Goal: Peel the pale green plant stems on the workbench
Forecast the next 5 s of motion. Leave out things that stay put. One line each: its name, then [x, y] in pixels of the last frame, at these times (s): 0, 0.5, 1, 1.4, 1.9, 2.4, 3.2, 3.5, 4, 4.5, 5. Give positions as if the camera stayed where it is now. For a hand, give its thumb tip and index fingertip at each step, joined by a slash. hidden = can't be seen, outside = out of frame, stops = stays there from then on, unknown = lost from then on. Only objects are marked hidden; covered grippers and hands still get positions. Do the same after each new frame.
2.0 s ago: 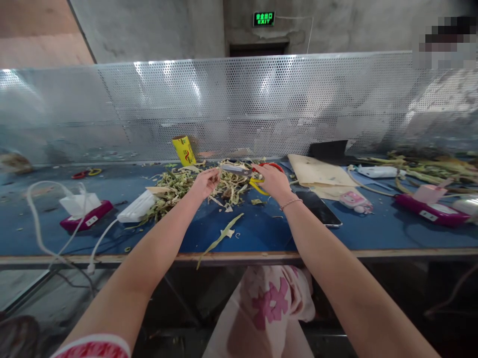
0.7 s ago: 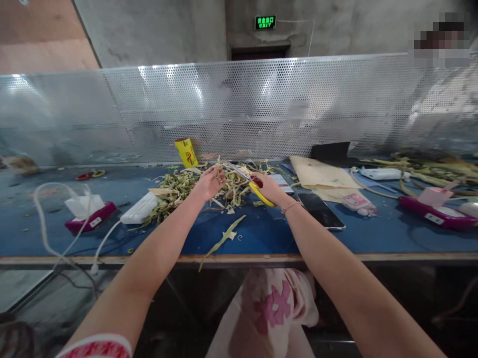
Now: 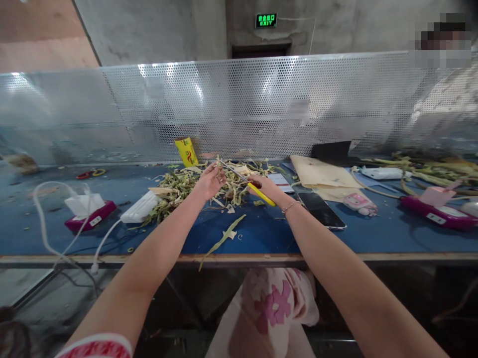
short pale green stem piece: [219, 164] [219, 164] [220, 165] [219, 170] [223, 173] stops
left hand: [222, 166]/[218, 164] [221, 167]/[217, 164] [220, 167]/[216, 167] [222, 170]/[219, 169] [224, 172]/[222, 171] [224, 173]/[223, 172] [217, 168]/[217, 169] stops
right hand: [248, 190]/[244, 183] [248, 189]/[244, 184] [251, 186]/[249, 179] [253, 188]/[251, 180] [251, 190]/[249, 183] [253, 190]/[250, 184] [252, 186]/[252, 177] stops

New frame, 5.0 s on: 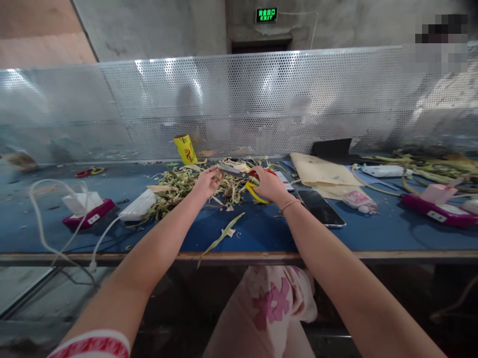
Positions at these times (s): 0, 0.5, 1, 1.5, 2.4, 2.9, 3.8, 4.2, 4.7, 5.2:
scissors with yellow and red handles: [250, 179] [251, 179] [258, 177] [258, 198] stops
short pale green stem piece: [218, 173] [221, 174] [220, 173] [219, 173] [180, 160] hidden hidden hidden hidden hidden
left hand: [220, 171]/[216, 168] [222, 172]/[219, 169] [222, 170]/[217, 168] [222, 172]/[217, 166] [182, 167]/[180, 158] [187, 180]/[187, 175] [216, 183]/[218, 185] [208, 172]/[210, 175] [209, 176]/[214, 169] [233, 175]/[236, 173]
right hand: [252, 186]/[251, 173] [254, 186]/[252, 175] [261, 181]/[262, 174] [257, 184]/[258, 188] [257, 183]/[255, 188] [256, 185]/[254, 190] [237, 192]/[238, 192] [249, 188]/[246, 182] [245, 191]/[242, 189] [245, 190]/[241, 189]

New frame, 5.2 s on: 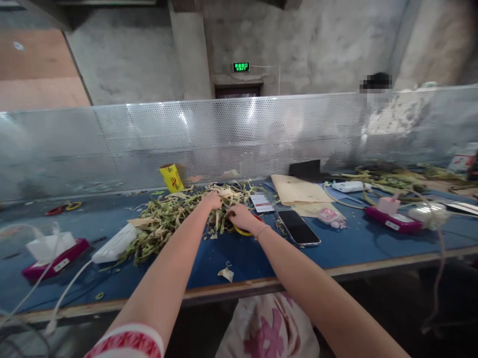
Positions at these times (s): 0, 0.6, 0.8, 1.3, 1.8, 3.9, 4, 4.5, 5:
small bunch of pale peelings: [223, 194] [209, 174] [198, 177] hidden hidden hidden hidden hidden hidden
left hand: [219, 203]/[222, 200] [202, 185]/[203, 172] [196, 189]/[197, 175] [209, 200]/[211, 196] [228, 204]/[230, 202] [192, 200]/[194, 198] [193, 204]/[194, 203] [192, 197]/[194, 197] [209, 213]/[212, 207]
right hand: [230, 217]/[227, 216] [233, 214]/[229, 208] [233, 214]/[231, 207] [227, 221]/[228, 219] [227, 220]/[226, 218] [239, 207]/[237, 208] [237, 210]/[236, 207] [240, 208]/[236, 205] [236, 212]/[235, 206]

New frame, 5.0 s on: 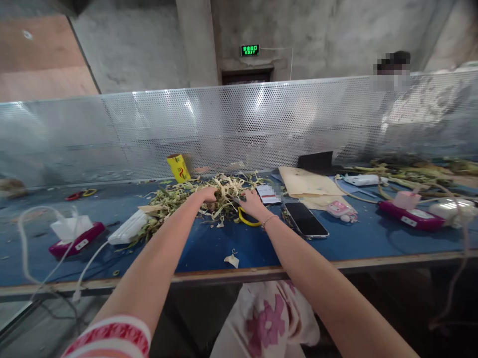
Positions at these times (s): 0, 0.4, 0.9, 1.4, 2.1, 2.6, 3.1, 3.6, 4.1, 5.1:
left hand: [214, 202]/[218, 196] [210, 197]/[215, 197] [202, 197]/[208, 195] [202, 193]/[208, 193] [199, 181]/[203, 182] [203, 188]/[204, 187] [201, 191]/[202, 191] [203, 181]/[200, 181] [202, 184]/[199, 182] [213, 194]/[215, 188]

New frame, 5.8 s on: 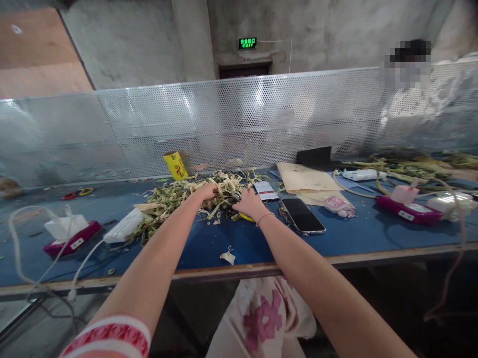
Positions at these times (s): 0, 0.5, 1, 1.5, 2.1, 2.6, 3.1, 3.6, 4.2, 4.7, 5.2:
tangled bunch of stem peelings: [222, 190] [218, 188] [223, 186] [225, 185] [224, 186] [221, 185] [214, 185] [202, 186] [215, 182] [214, 180] [196, 175]
left hand: [216, 196]/[215, 197] [202, 189]/[204, 183] [228, 197]/[228, 191] [220, 193]/[224, 187] [224, 196]/[226, 193] [214, 191]/[217, 192] [205, 182]/[208, 180] [194, 175]/[195, 171] [215, 184]/[220, 178] [221, 185]/[222, 182] [209, 176]/[206, 165]
right hand: [234, 206]/[242, 196] [239, 196]/[245, 190] [240, 195]/[246, 190] [236, 202]/[241, 196] [236, 206]/[239, 201] [238, 202]/[242, 197] [239, 202]/[241, 197] [239, 203]/[241, 198] stops

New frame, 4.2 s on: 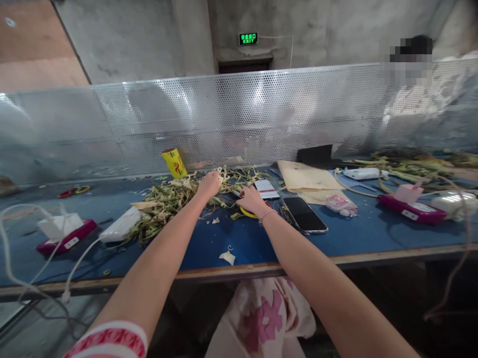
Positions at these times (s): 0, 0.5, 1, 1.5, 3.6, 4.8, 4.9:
tangled bunch of stem peelings: [216, 180] [214, 178] [196, 172] [196, 185] stops
left hand: [215, 182]/[220, 175] [221, 183]/[222, 180] [209, 174]/[205, 163] [219, 190]/[219, 187] unknown

